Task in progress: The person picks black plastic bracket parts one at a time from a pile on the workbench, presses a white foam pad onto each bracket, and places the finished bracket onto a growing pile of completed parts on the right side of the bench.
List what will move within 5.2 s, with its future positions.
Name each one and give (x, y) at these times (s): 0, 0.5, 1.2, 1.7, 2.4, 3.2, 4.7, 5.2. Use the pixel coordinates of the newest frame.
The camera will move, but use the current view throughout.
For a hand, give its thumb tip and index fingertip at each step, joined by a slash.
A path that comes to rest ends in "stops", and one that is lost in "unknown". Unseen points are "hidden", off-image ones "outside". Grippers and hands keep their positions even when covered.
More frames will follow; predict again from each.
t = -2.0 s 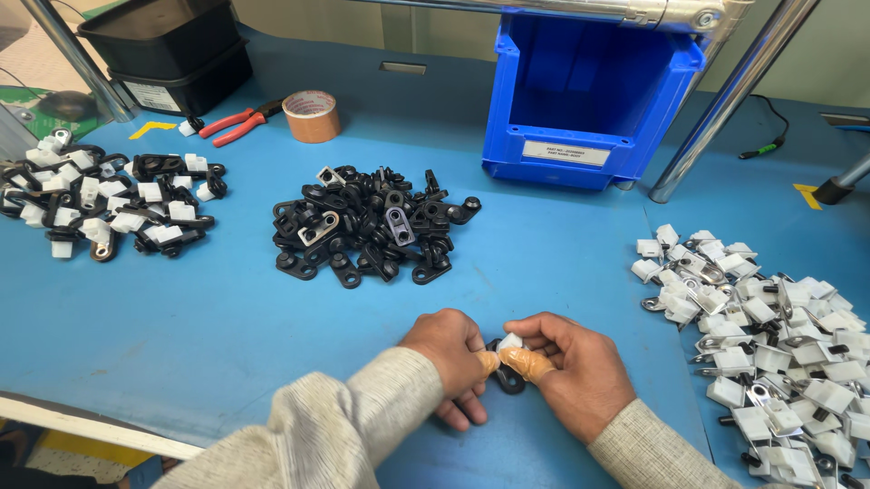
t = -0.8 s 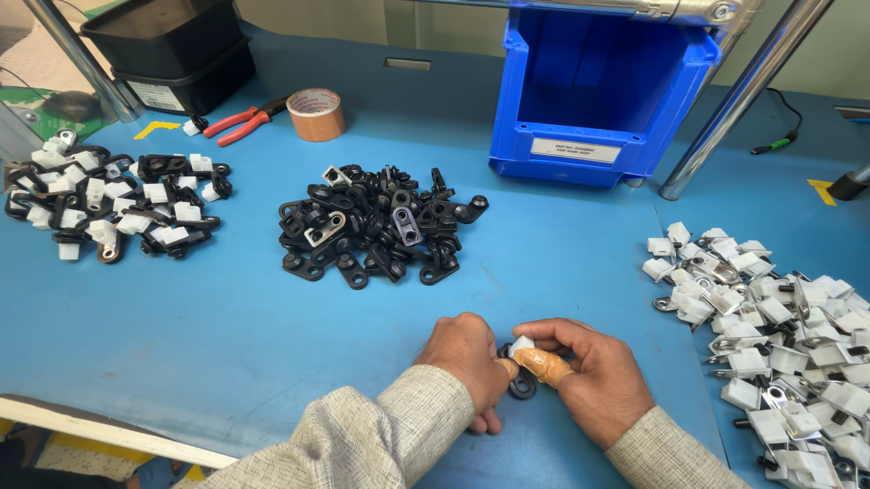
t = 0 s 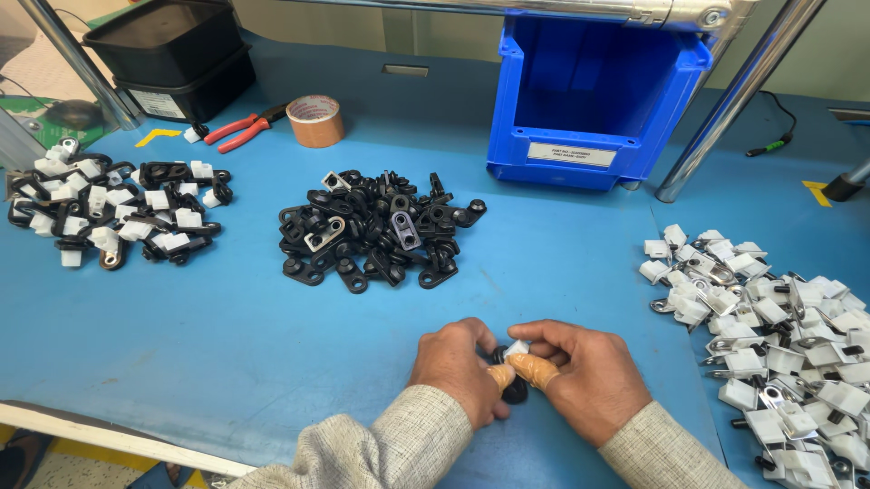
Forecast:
black plastic bracket: (511, 382) (503, 361) (505, 374) (508, 378) (502, 373) (493, 359) (496, 351) (486, 350)
white block with metal tab: (517, 350) (515, 350) (512, 349) (512, 350) (508, 346) (513, 348) (495, 361) (486, 357)
left hand: (507, 374)/(492, 354) (525, 376)/(490, 374) (488, 357)/(490, 374) (498, 367)/(493, 382) (502, 365)/(477, 338) (504, 385)/(501, 344) (506, 386)/(499, 337) (500, 377)/(491, 347)
right hand: (515, 361)/(513, 329) (521, 358)/(513, 327) (519, 362)/(506, 327) (512, 358)/(506, 328) (516, 362)/(507, 314) (516, 356)/(510, 341) (515, 364)/(513, 366) (527, 382)/(512, 348)

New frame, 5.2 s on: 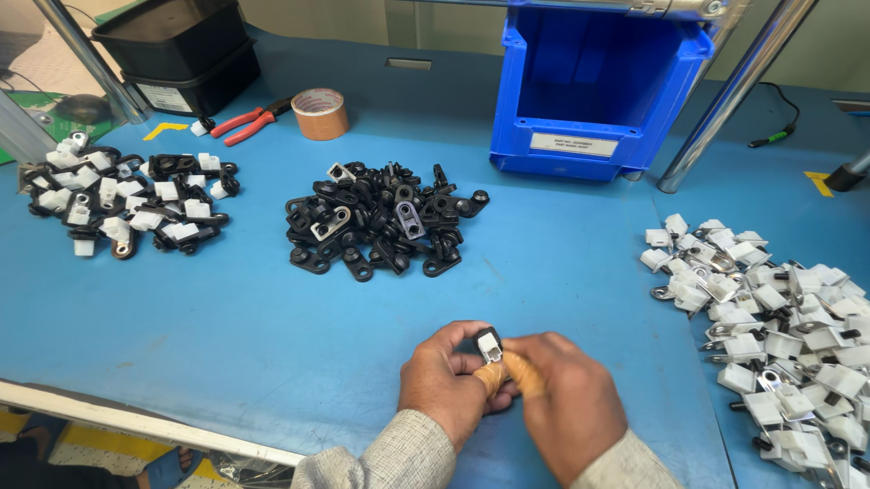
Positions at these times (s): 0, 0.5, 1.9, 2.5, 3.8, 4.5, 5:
black plastic bracket: (489, 340) (493, 328) (516, 314) (505, 311) (503, 340) (499, 336) (502, 328)
white block with metal tab: (489, 346) (496, 335) (517, 318) (509, 314) (508, 346) (504, 341) (503, 331)
left hand: (503, 365)/(494, 337) (506, 355)/(497, 318) (515, 340)/(521, 333) (517, 315)/(514, 331) (523, 347)/(505, 350) (513, 344)/(498, 344) (510, 336)/(500, 343)
right hand: (530, 371)/(514, 337) (532, 358)/(516, 344) (537, 327)/(529, 329) (527, 328)/(519, 320) (518, 318)/(513, 321) (525, 327)/(517, 328) (541, 333)/(514, 315)

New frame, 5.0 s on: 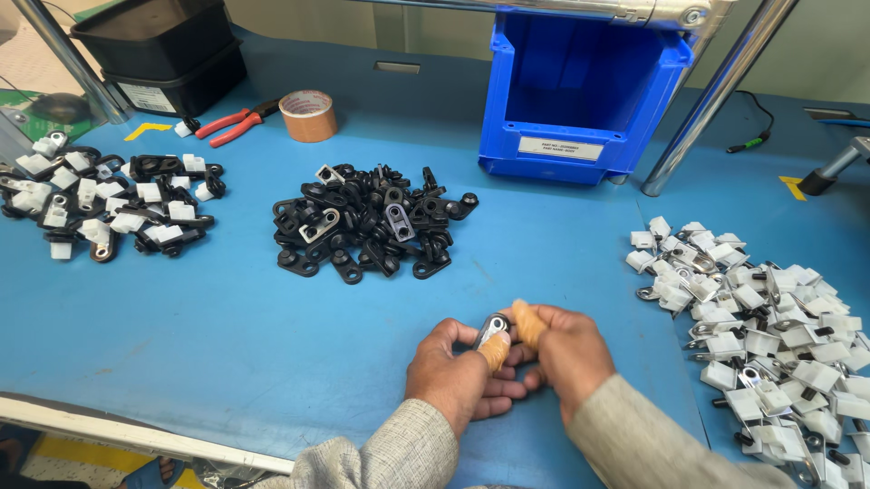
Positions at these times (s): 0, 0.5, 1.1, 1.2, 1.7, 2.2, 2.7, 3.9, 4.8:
black plastic bracket: (491, 330) (491, 328) (493, 329) (491, 328) (508, 334) (402, 309) hidden hidden hidden
white block with metal tab: (492, 333) (491, 331) (493, 333) (491, 333) (507, 334) (396, 301) hidden hidden hidden
black plastic bracket: (461, 206) (461, 206) (461, 206) (461, 206) (461, 206) (461, 206) (461, 206) (529, 272) (510, 322)
white block with metal tab: (642, 240) (642, 240) (642, 240) (642, 240) (642, 240) (642, 240) (642, 240) (651, 244) (576, 299)
left hand: (499, 338)/(489, 345) (497, 327)/(489, 345) (502, 337)/(491, 341) (500, 334)/(488, 340) (521, 360)/(499, 310) (395, 318)/(388, 297) (160, 215)/(146, 172) (534, 269)/(539, 252) (497, 315)/(493, 309)
right hand: (530, 334)/(502, 317) (526, 364)/(513, 341) (520, 362)/(510, 334) (513, 384)/(500, 356) (526, 345)/(516, 316) (500, 353)/(495, 325) (505, 361)/(493, 339) (630, 252)/(653, 237) (578, 304)/(590, 288)

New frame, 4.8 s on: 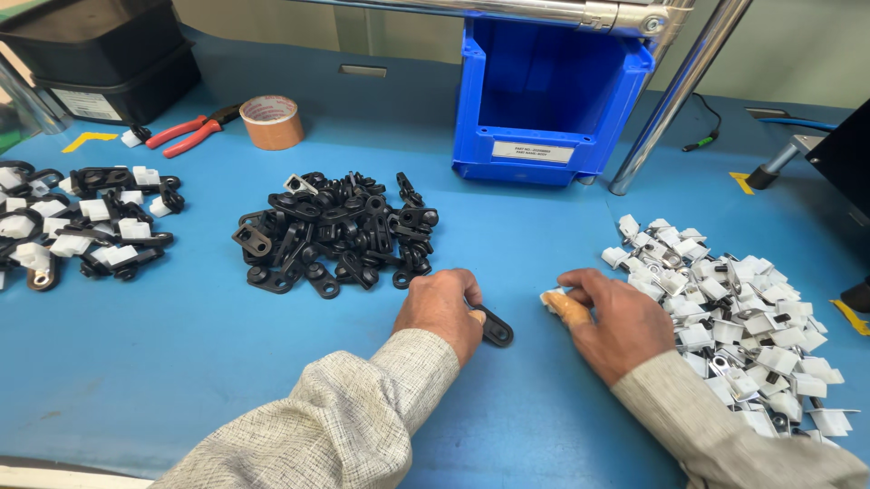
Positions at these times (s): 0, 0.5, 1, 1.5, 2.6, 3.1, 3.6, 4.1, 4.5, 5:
black plastic bracket: (492, 326) (496, 329) (503, 332) (509, 337) (522, 335) (529, 341) (531, 349) (533, 348) (525, 342) (512, 328)
white block with metal tab: (555, 299) (547, 306) (573, 304) (565, 301) (538, 337) (537, 323) (534, 321) (540, 317) (538, 319) (526, 326)
left hand: (478, 319)/(473, 313) (493, 324)/(476, 312) (497, 330)/(484, 316) (495, 327)/(484, 321) (508, 329)/(511, 342) (532, 342)/(510, 349) (535, 341)/(514, 354) (528, 326)/(518, 341) (531, 344)/(521, 318) (535, 354)/(517, 314)
right hand: (554, 303)/(565, 286) (521, 319)/(543, 295) (575, 316)/(572, 282) (558, 313)/(572, 286) (554, 354)/(538, 321) (538, 336)/(540, 312) (555, 341)/(530, 308) (540, 330)/(533, 303) (540, 333)/(531, 307) (543, 318)/(534, 319)

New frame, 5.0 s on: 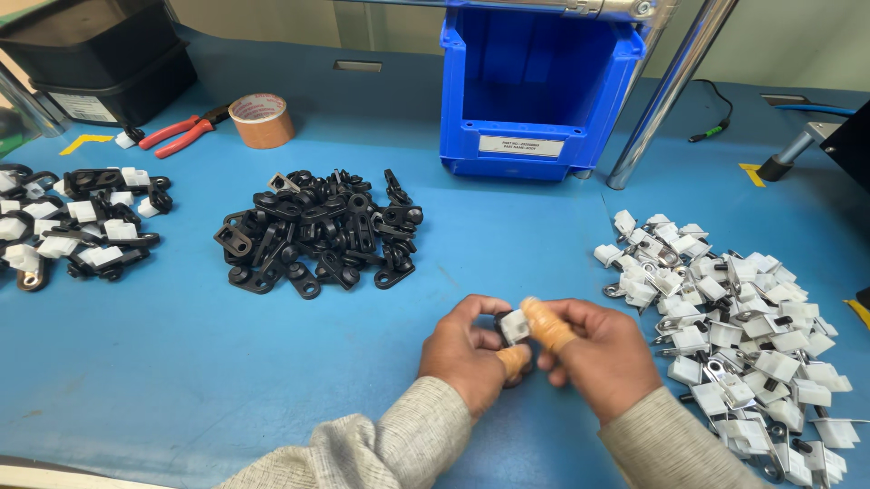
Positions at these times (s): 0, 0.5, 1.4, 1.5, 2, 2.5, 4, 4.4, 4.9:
black plastic bracket: (504, 327) (510, 345) (512, 333) (512, 335) (507, 336) (498, 335) (522, 319) (523, 324) (516, 323)
white block with metal tab: (515, 326) (509, 341) (514, 340) (515, 343) (508, 343) (505, 342) (523, 326) (524, 327) (516, 324)
left hand: (528, 354)/(511, 313) (526, 365)/(519, 327) (524, 361)/(522, 324) (524, 362)/(518, 327) (520, 360)/(513, 329) (525, 355)/(505, 331) (516, 324)/(514, 337) (521, 326)/(513, 334) (511, 327)/(506, 333)
right hand: (537, 317)/(530, 318) (528, 337)/(528, 345) (541, 362)/(532, 358) (544, 360)/(532, 355) (534, 362)/(529, 357) (527, 350)/(525, 353) (537, 320)/(527, 343) (559, 345)/(541, 332) (532, 344)/(527, 337)

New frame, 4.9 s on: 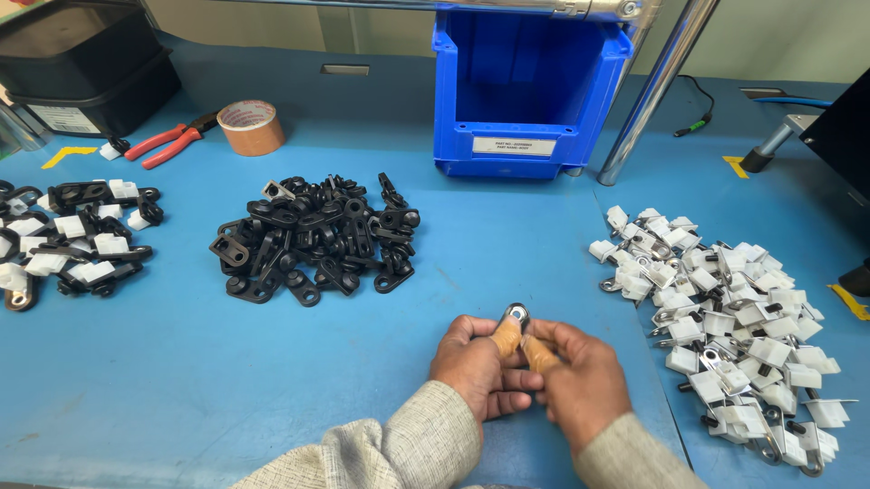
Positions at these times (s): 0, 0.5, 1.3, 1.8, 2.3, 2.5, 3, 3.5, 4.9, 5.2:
black plastic bracket: (514, 321) (525, 333) (527, 329) (521, 330) (517, 331) (523, 335) (513, 331) (307, 288) hidden hidden
white block with metal tab: (514, 322) (523, 331) (526, 330) (521, 330) (515, 332) (522, 336) (515, 336) (301, 281) hidden hidden
white block with metal tab: (601, 251) (601, 251) (601, 251) (601, 251) (601, 251) (601, 251) (601, 251) (601, 251) (540, 302) (549, 339)
left hand: (509, 326)/(505, 332) (528, 328)/(515, 339) (524, 319)/(512, 336) (506, 320)/(518, 337) (503, 319)/(507, 337) (507, 322)/(512, 338) (509, 353)/(506, 334) (300, 302)/(290, 280) (341, 237)/(341, 214) (357, 208)/(365, 194)
right hand: (531, 341)/(525, 335) (545, 329)/(536, 332) (552, 359)/(542, 308) (541, 336)/(535, 345) (537, 360)/(531, 350) (548, 345)/(547, 305) (537, 348)/(526, 315) (492, 348)/(486, 338) (513, 327)/(548, 294) (513, 366)/(566, 342)

